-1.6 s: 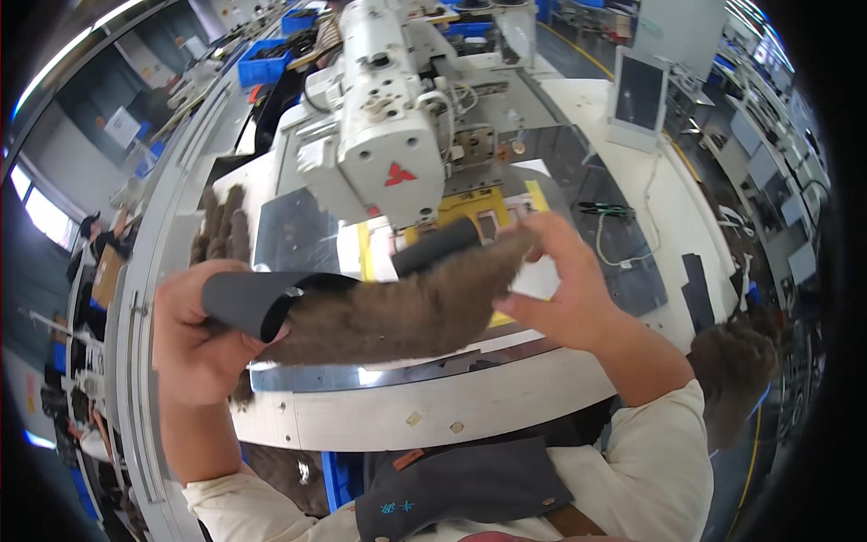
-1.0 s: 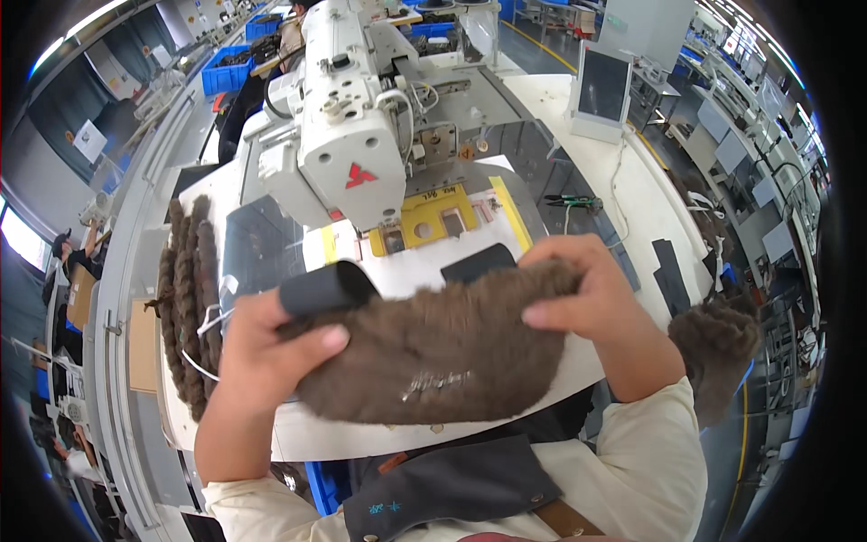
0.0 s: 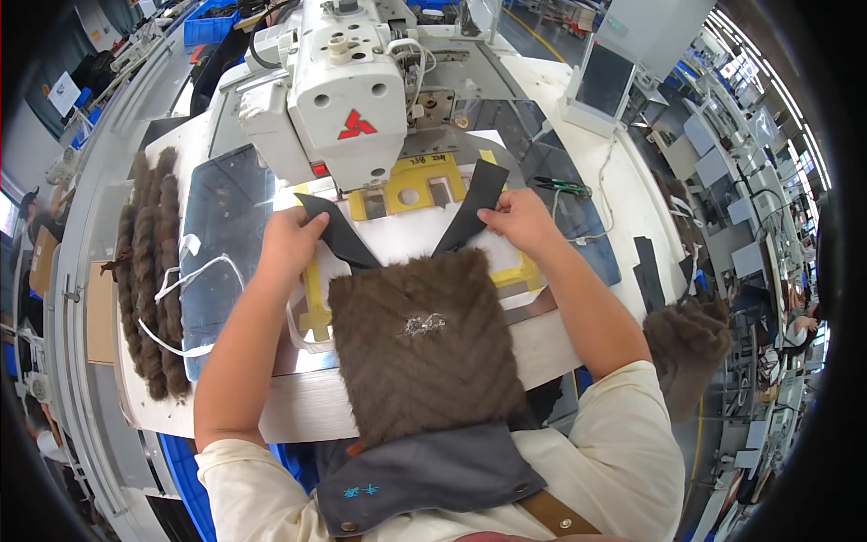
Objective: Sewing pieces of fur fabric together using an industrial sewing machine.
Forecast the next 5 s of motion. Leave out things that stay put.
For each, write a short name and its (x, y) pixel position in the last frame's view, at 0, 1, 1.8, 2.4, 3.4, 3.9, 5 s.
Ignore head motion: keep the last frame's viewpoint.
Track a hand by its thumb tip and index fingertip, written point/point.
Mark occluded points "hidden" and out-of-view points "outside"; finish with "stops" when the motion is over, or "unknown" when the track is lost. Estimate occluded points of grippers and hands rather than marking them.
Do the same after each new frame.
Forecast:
brown fur panel with silver logo and black straps: (425, 346) (427, 319) (430, 327) (436, 329) (437, 331) (426, 323) (420, 283)
left hand: (325, 214)/(320, 229) (322, 249)/(316, 242) (358, 271)/(352, 240) (349, 241)/(336, 210) (371, 310)/(345, 316) (348, 287)/(343, 263) (331, 242)/(328, 247)
right hand: (479, 216)/(491, 222) (498, 228)/(503, 210) (480, 270)/(484, 252) (482, 266)/(484, 250) (483, 267)/(487, 253) (485, 271)/(481, 249) (474, 223)/(469, 192)

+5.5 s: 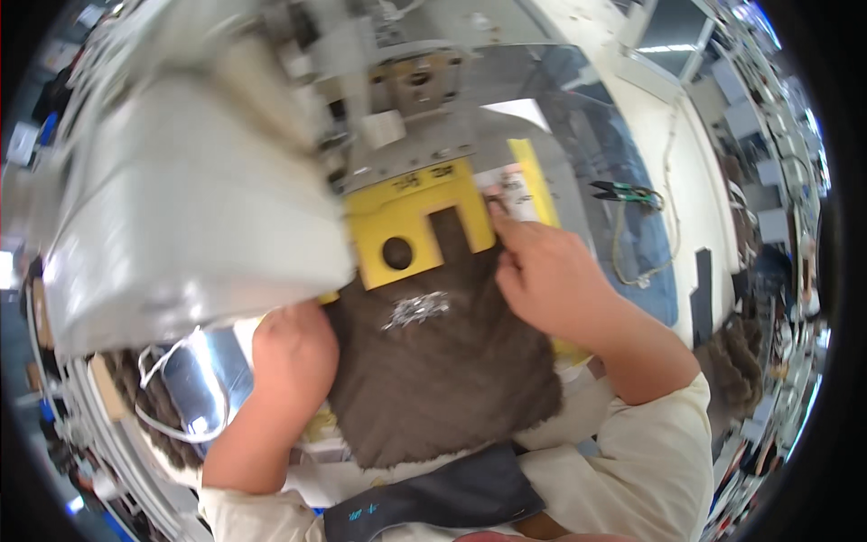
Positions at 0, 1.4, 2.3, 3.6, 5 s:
brown fur panel with silver logo and black straps: (433, 346) (449, 333) (446, 307) (424, 343) (424, 343)
long brown fur strip: hidden hidden hidden (87, 333) (359, 412)
left hand: (313, 309)/(307, 292) (333, 312)/(320, 283) (297, 283)/(283, 263) (103, 355)/(78, 350) (367, 408)/(368, 388)
right hand: (507, 262)/(496, 212) (531, 244)/(519, 208) (524, 232)/(506, 184) (492, 355)/(487, 293) (483, 426)/(442, 409)

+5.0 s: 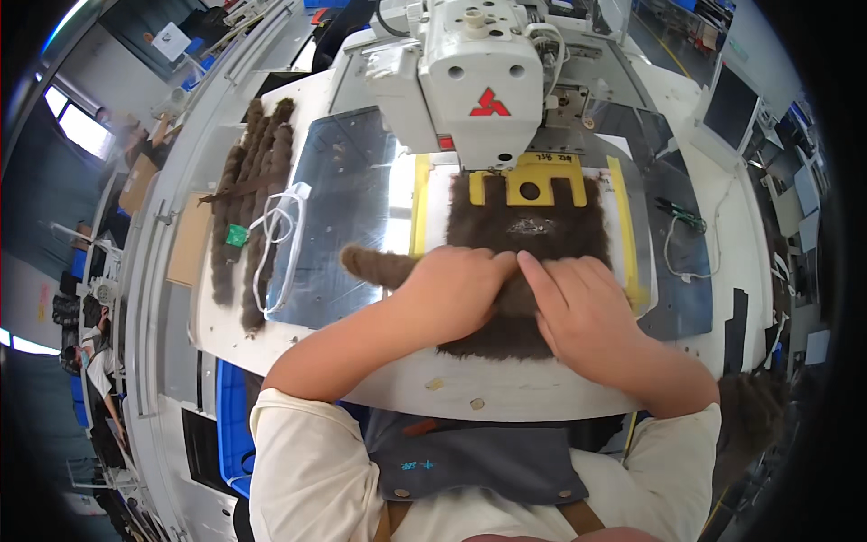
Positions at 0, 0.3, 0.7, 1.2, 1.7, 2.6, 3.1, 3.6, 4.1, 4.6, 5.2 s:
long brown fur strip: (467, 276) (560, 235) (578, 252) (564, 263) (571, 273) (560, 260) (561, 261) (558, 267) (556, 277) (549, 279) (547, 273)
left hand: (467, 291)/(478, 269) (476, 251)/(480, 220) (496, 231)/(494, 236) (497, 291)/(496, 246) (511, 309)/(511, 268) (508, 285)/(518, 265) (498, 261)/(504, 253) (488, 284)/(502, 259) (489, 288)/(504, 264) (478, 285)/(503, 266) (485, 266)/(492, 254)
right hand: (554, 310)/(534, 274) (657, 250)/(652, 242) (564, 264)/(559, 227) (551, 279)/(553, 245) (533, 294)/(528, 266) (522, 272)/(528, 248) (524, 259)/(522, 240) (537, 260)/(535, 248) (536, 268)/(535, 257) (531, 268)/(528, 258) (516, 269)/(517, 243)

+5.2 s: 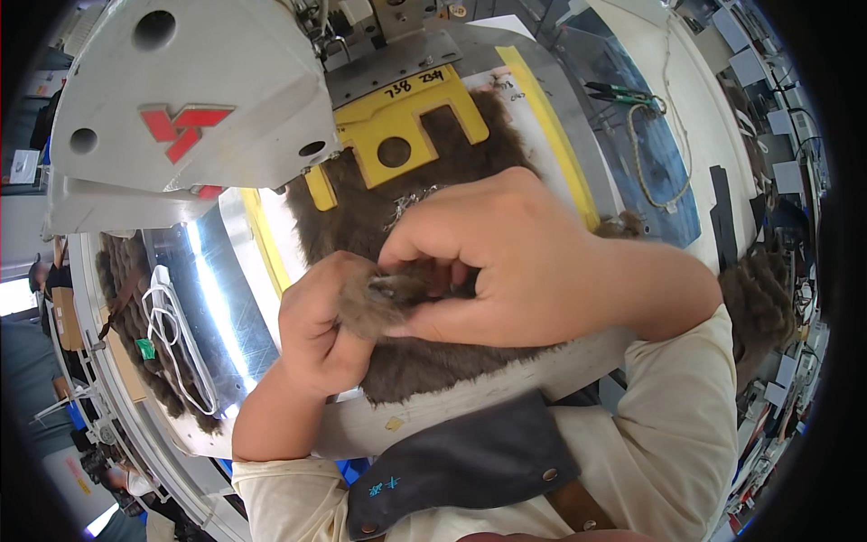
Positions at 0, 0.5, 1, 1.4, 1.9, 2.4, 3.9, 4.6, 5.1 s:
long brown fur strip: (467, 285) (453, 297) (446, 292) (449, 291) (446, 294) (446, 288) (440, 286) (435, 286) (445, 286)
left hand: (374, 304)/(377, 283) (390, 274)/(389, 257) (347, 252)/(349, 191) (347, 245)/(358, 191) (340, 226)/(349, 187) (341, 219)/(347, 200) (334, 231)/(344, 192) (343, 223)/(348, 197) (352, 258)/(357, 183)
right hand: (416, 311)/(401, 270) (411, 252)/(412, 227) (365, 167)/(378, 149) (353, 158)/(363, 134) (368, 149)/(378, 133) (359, 143)/(379, 131) (396, 198)/(370, 180) (400, 195)/(377, 181) (413, 188)/(386, 174)

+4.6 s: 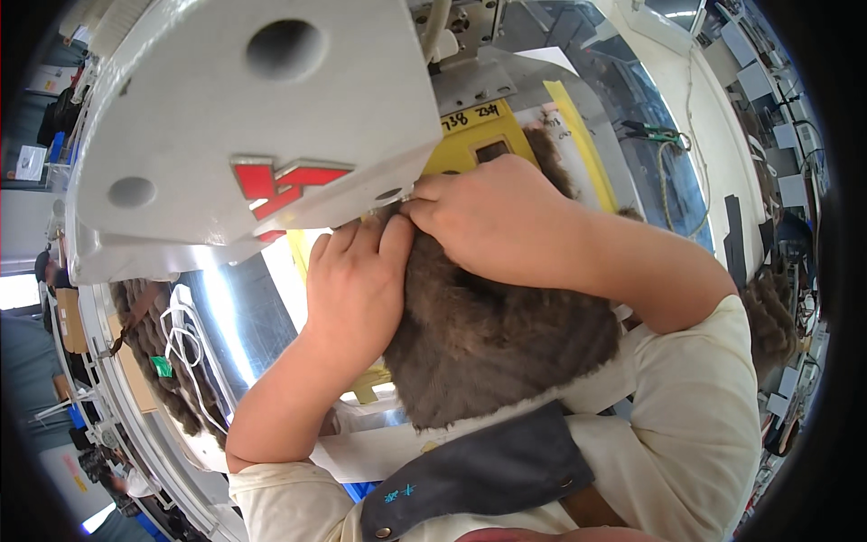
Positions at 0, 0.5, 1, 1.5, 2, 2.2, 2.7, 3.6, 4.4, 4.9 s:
long brown fur strip: (481, 318) (490, 318) (498, 315) (502, 315) (502, 302) (494, 288) (488, 290) (451, 296) (462, 323) (461, 319)
left hand: (389, 253)/(395, 227) (395, 288)/(406, 214) (404, 321)/(429, 232) (415, 317)/(435, 226) (413, 298)/(426, 208) (413, 286)/(417, 196) (401, 290)/(397, 201) (356, 274)/(348, 194) (366, 301)/(379, 213) (369, 296)/(378, 207)
right hand: (449, 228)/(424, 211) (461, 221)/(433, 204) (464, 212)/(438, 202) (454, 205)/(443, 205) (451, 183)/(425, 180) (446, 168)/(415, 167) (443, 182)/(420, 173) (440, 222)/(412, 214) (473, 253)/(474, 248) (465, 249)/(457, 244)

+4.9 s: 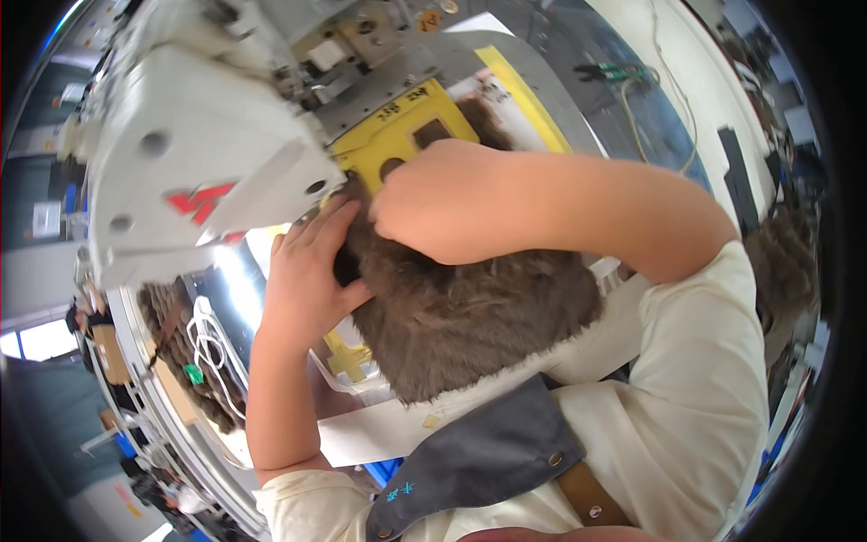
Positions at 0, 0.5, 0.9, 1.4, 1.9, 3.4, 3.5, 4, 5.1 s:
long brown fur strip: (440, 295) (459, 291) (447, 311) (298, 391) (334, 401) (321, 382) (313, 369) (339, 336) (343, 347)
left hand: (358, 283)/(350, 202) (389, 290)/(369, 205) (406, 327)/(406, 289) (344, 417)/(306, 415) (384, 433)/(339, 444) (343, 401)/(279, 346) (321, 406)/(265, 373) (450, 343)/(415, 337) (437, 369)/(425, 345)
right hand: (429, 228)/(424, 224) (445, 284)/(472, 238) (554, 331)/(563, 293) (530, 363)/(543, 338) (374, 416)/(410, 405) (435, 445)/(461, 413) (450, 409)/(470, 381) (486, 320)/(497, 294) (472, 344)/(485, 328)

